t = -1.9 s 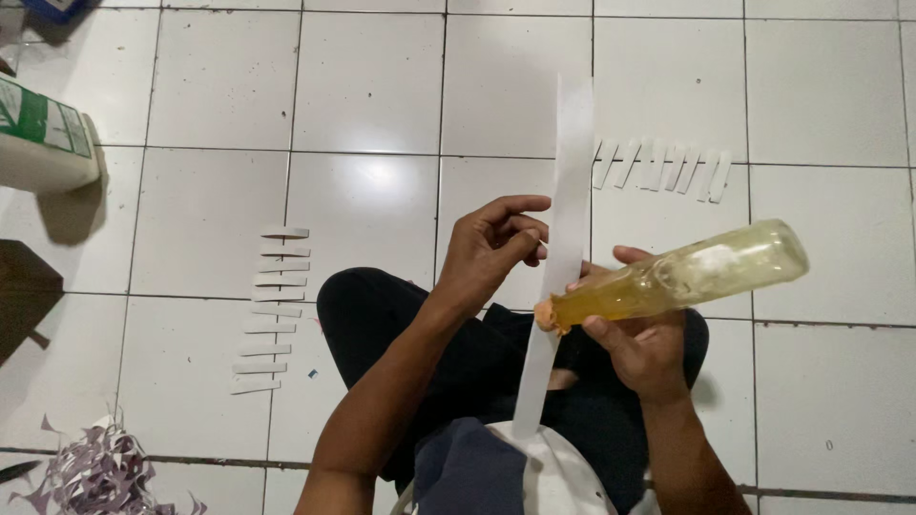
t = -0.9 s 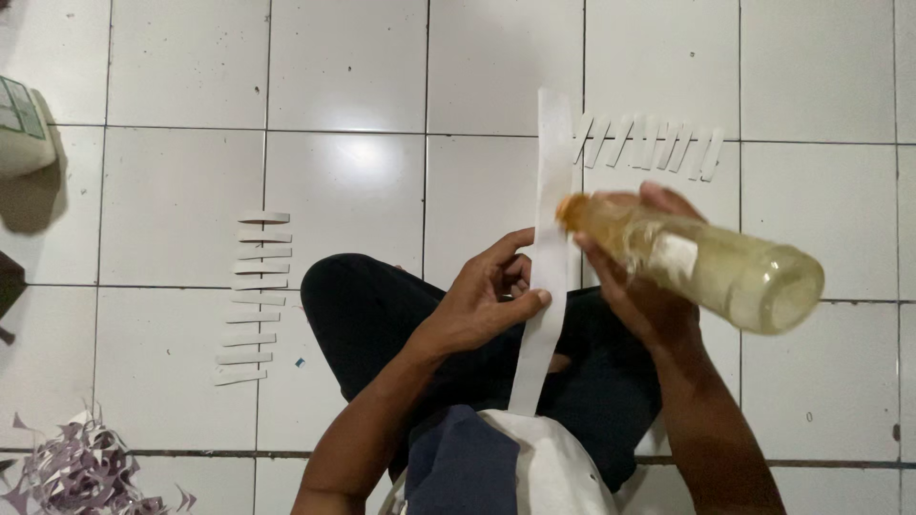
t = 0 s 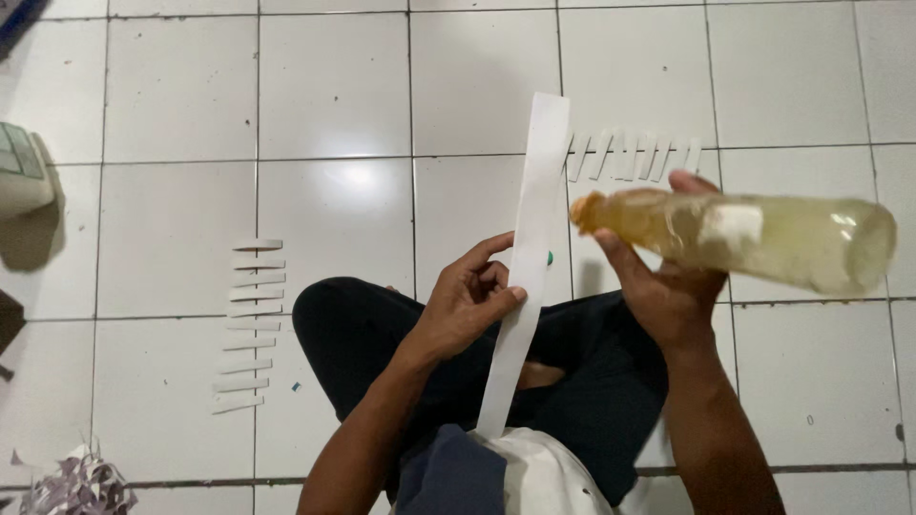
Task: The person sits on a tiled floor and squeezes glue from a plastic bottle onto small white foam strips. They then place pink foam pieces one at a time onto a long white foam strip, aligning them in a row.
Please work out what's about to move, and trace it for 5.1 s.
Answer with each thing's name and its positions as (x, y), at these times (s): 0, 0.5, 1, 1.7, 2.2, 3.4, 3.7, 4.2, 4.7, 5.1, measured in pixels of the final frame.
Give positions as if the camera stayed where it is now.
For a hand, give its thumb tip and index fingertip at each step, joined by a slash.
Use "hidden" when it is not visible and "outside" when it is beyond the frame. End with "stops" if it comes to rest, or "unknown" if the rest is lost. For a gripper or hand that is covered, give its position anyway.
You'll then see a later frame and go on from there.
clear plastic bottle of yellow glue: (730, 235) (658, 288) (677, 334) (667, 321) (644, 311) (673, 243) (592, 349) (665, 263) (444, 160) (327, 170)
long white foam strip: (530, 260) (515, 252) (488, 239) (500, 224) (472, 244) (494, 240) (467, 236) (399, 196) (399, 196) (419, 196)
left hand: (522, 293)/(520, 238) (507, 277)/(504, 240) (479, 251)/(481, 249) (494, 258)/(506, 267) (426, 217)/(445, 232) (491, 285)/(495, 269) (459, 248)/(464, 236) (441, 200)/(451, 202) (308, 236)/(298, 219) (318, 237)/(310, 211)
right hand: (589, 236)/(659, 180) (560, 303)/(611, 246) (569, 328)/(620, 281) (547, 311)/(573, 262) (566, 349)/(589, 292) (545, 265)/(594, 210) (535, 370)/(548, 306) (591, 290)/(620, 248) (406, 197)/(419, 159) (313, 204)/(317, 170)

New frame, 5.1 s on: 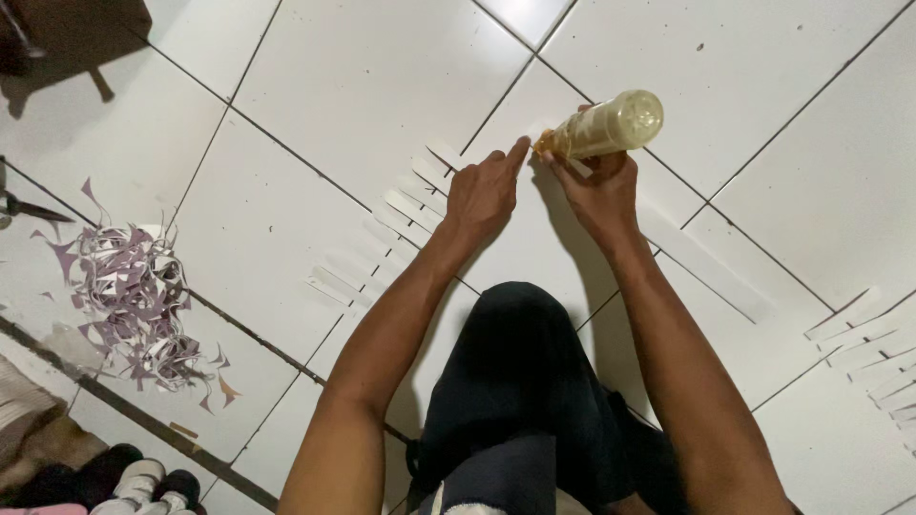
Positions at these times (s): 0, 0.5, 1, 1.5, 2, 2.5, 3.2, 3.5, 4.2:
clear plastic bottle of yellow glue: (597, 129) (634, 210) (726, 365) (739, 378) (706, 208) (691, 324) (845, 472) (850, 481) (892, 462)
long white foam strip: (653, 225) (659, 253) (621, 236) (617, 236) (631, 241) (623, 247) (611, 255) (629, 269) (687, 147)
left hand: (507, 172)/(522, 134) (500, 186)/(527, 140) (491, 175)/(515, 125) (487, 165)/(512, 119) (519, 195)/(558, 144) (520, 190)/(553, 145) (486, 167)/(495, 162) (525, 215)/(560, 183) (640, 208)/(605, 183)
right hand: (547, 156)/(582, 112) (600, 220)/(616, 191) (689, 362)/(723, 339) (695, 368)/(723, 352) (648, 220)/(682, 193) (650, 328)/(681, 301) (771, 422)/(830, 429) (779, 431)/(831, 435) (820, 416)/(885, 424)

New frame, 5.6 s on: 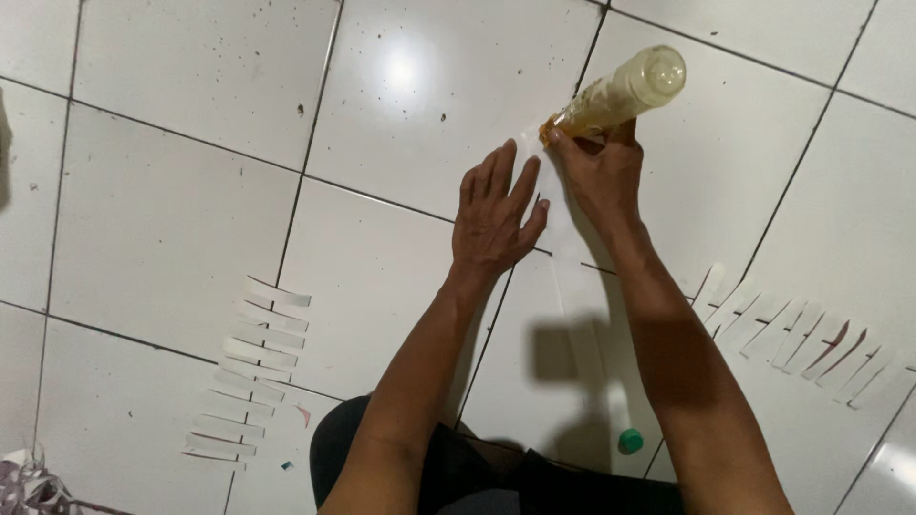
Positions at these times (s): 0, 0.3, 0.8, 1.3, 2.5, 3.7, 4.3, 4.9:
clear plastic bottle of yellow glue: (614, 99) (616, 168) (623, 371) (694, 415) outside outside outside outside
long white foam strip: (568, 265) (567, 276) (565, 281) (550, 281) (551, 264) stops
green bottle cap: (630, 441) (630, 441) (630, 441) (630, 441) (630, 441) (629, 390) outside outside
left hand: (542, 203)/(532, 159) (539, 200)/(529, 157) (533, 197)/(523, 154) (509, 208)/(509, 188) (572, 499)/(629, 477) outside/(570, 461) outside outside
right hand: (556, 132)/(591, 106) (560, 193)/(588, 162) (585, 372)/(609, 333) (614, 393)/(650, 364) (598, 451)/(569, 443) (621, 396)/(642, 376) outside outside

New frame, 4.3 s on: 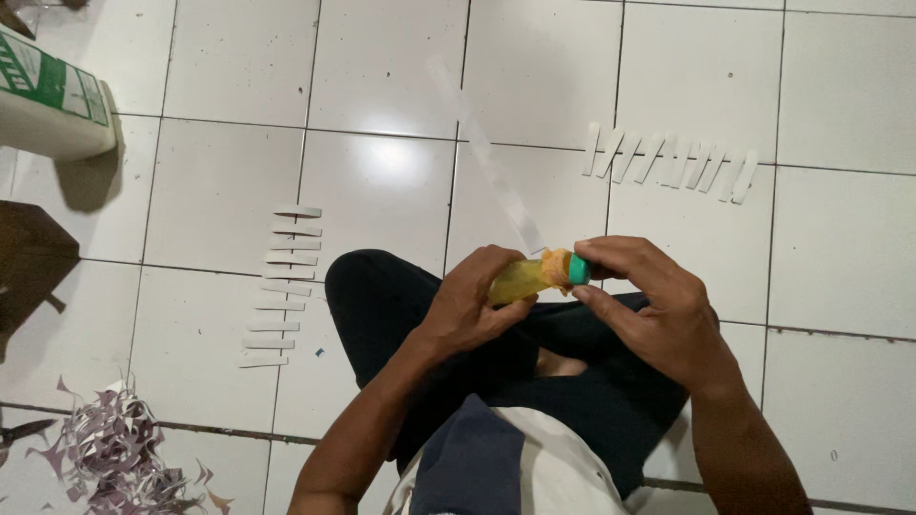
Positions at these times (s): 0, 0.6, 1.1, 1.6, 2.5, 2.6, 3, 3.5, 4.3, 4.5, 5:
clear plastic bottle of yellow glue: (514, 282) (511, 317) (534, 346) (541, 335) (532, 298) (520, 280) (797, 321) (791, 418) (822, 424) stops
green bottle cap: (577, 269) (569, 316) (581, 346) (570, 312) (556, 268) (526, 231) (887, 346) (821, 441) hidden hidden hidden
left hand: (530, 303)/(524, 262) (515, 341)/(512, 302) (523, 370)/(517, 344) (525, 355)/(521, 327) (532, 312)/(529, 284) (529, 283)/(531, 270) (509, 293)/(517, 284) (478, 288)/(485, 304) (504, 305)/(506, 313) (502, 292)/(515, 315) (568, 384)/(573, 358)
right hand: (579, 295)/(578, 248) (570, 337)/(562, 293) (557, 342)/(596, 352) (579, 311)/(579, 334) (598, 277)/(564, 300) (527, 322)/(531, 307) (690, 303)/(738, 281) (738, 379)/(762, 398) (768, 406)/(736, 409) (736, 319)/(739, 298) (539, 302)/(551, 261)

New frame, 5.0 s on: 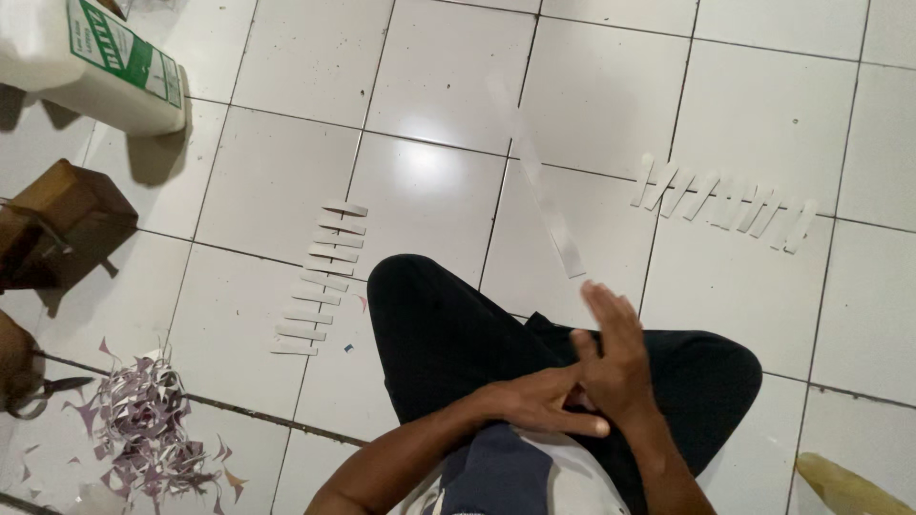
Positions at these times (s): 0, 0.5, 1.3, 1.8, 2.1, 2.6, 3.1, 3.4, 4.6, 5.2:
long white foam strip: (535, 175) (535, 175) (534, 193) (509, 239) (508, 225) (564, 236) (737, 405) (584, 324) (594, 315) (576, 246)
left hand: (597, 416)/(604, 389) (523, 334)/(526, 320) (532, 324)/(535, 320) (498, 239)/(523, 246) (494, 237)/(522, 219) (544, 284)/(610, 233) (605, 392)/(628, 379) (536, 320)/(548, 311) (456, 307)/(462, 303) (470, 228)/(469, 227)
right hand: (576, 328)/(594, 288) (577, 280)/(605, 255) (553, 273)/(580, 262) (520, 333)/(540, 333) (544, 379)/(574, 363) (631, 386)/(615, 356) (850, 418)/(755, 323) (845, 363)/(784, 321) (789, 328)/(799, 321) (700, 279)/(685, 280)

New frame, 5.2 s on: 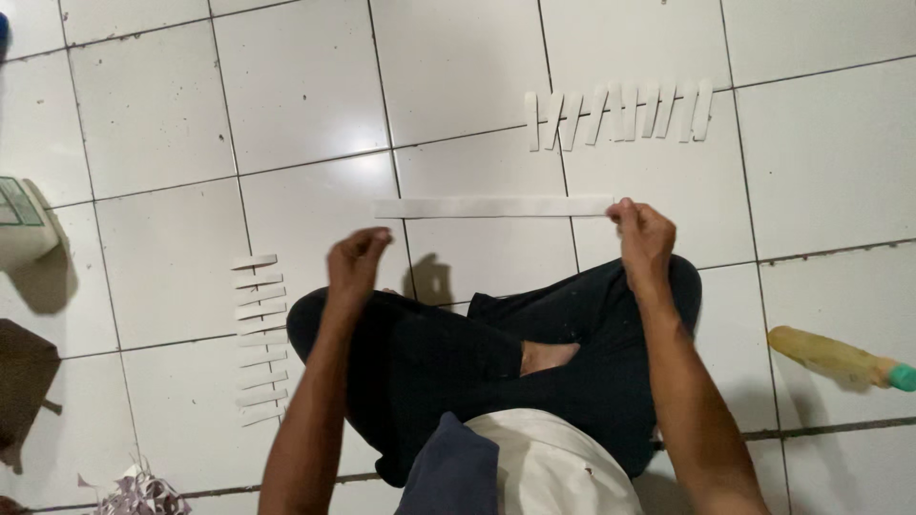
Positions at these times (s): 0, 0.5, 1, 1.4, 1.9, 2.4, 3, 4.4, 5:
long white foam strip: (501, 207) (483, 214) stops
small pink and white foam piece: (253, 260) (253, 260) (253, 260) (253, 260) (253, 260) (386, 259) (579, 256) (568, 231) (568, 231)
left hand: (382, 234)/(385, 232) (577, 345)/(590, 298) (510, 348)/(512, 278) (542, 291)/(544, 262) (508, 370)/(505, 360) (278, 255)/(273, 234) (553, 304)/(575, 281) (549, 250)/(555, 216) (544, 255)/(554, 216)
right hand: (623, 200)/(611, 205) (607, 271)/(592, 224) (511, 382)/(502, 318) (549, 264)/(555, 249) (543, 360)/(558, 345) (556, 327)/(564, 313) (576, 271)/(556, 274) (571, 236)/(574, 235) (572, 236)/(575, 236)

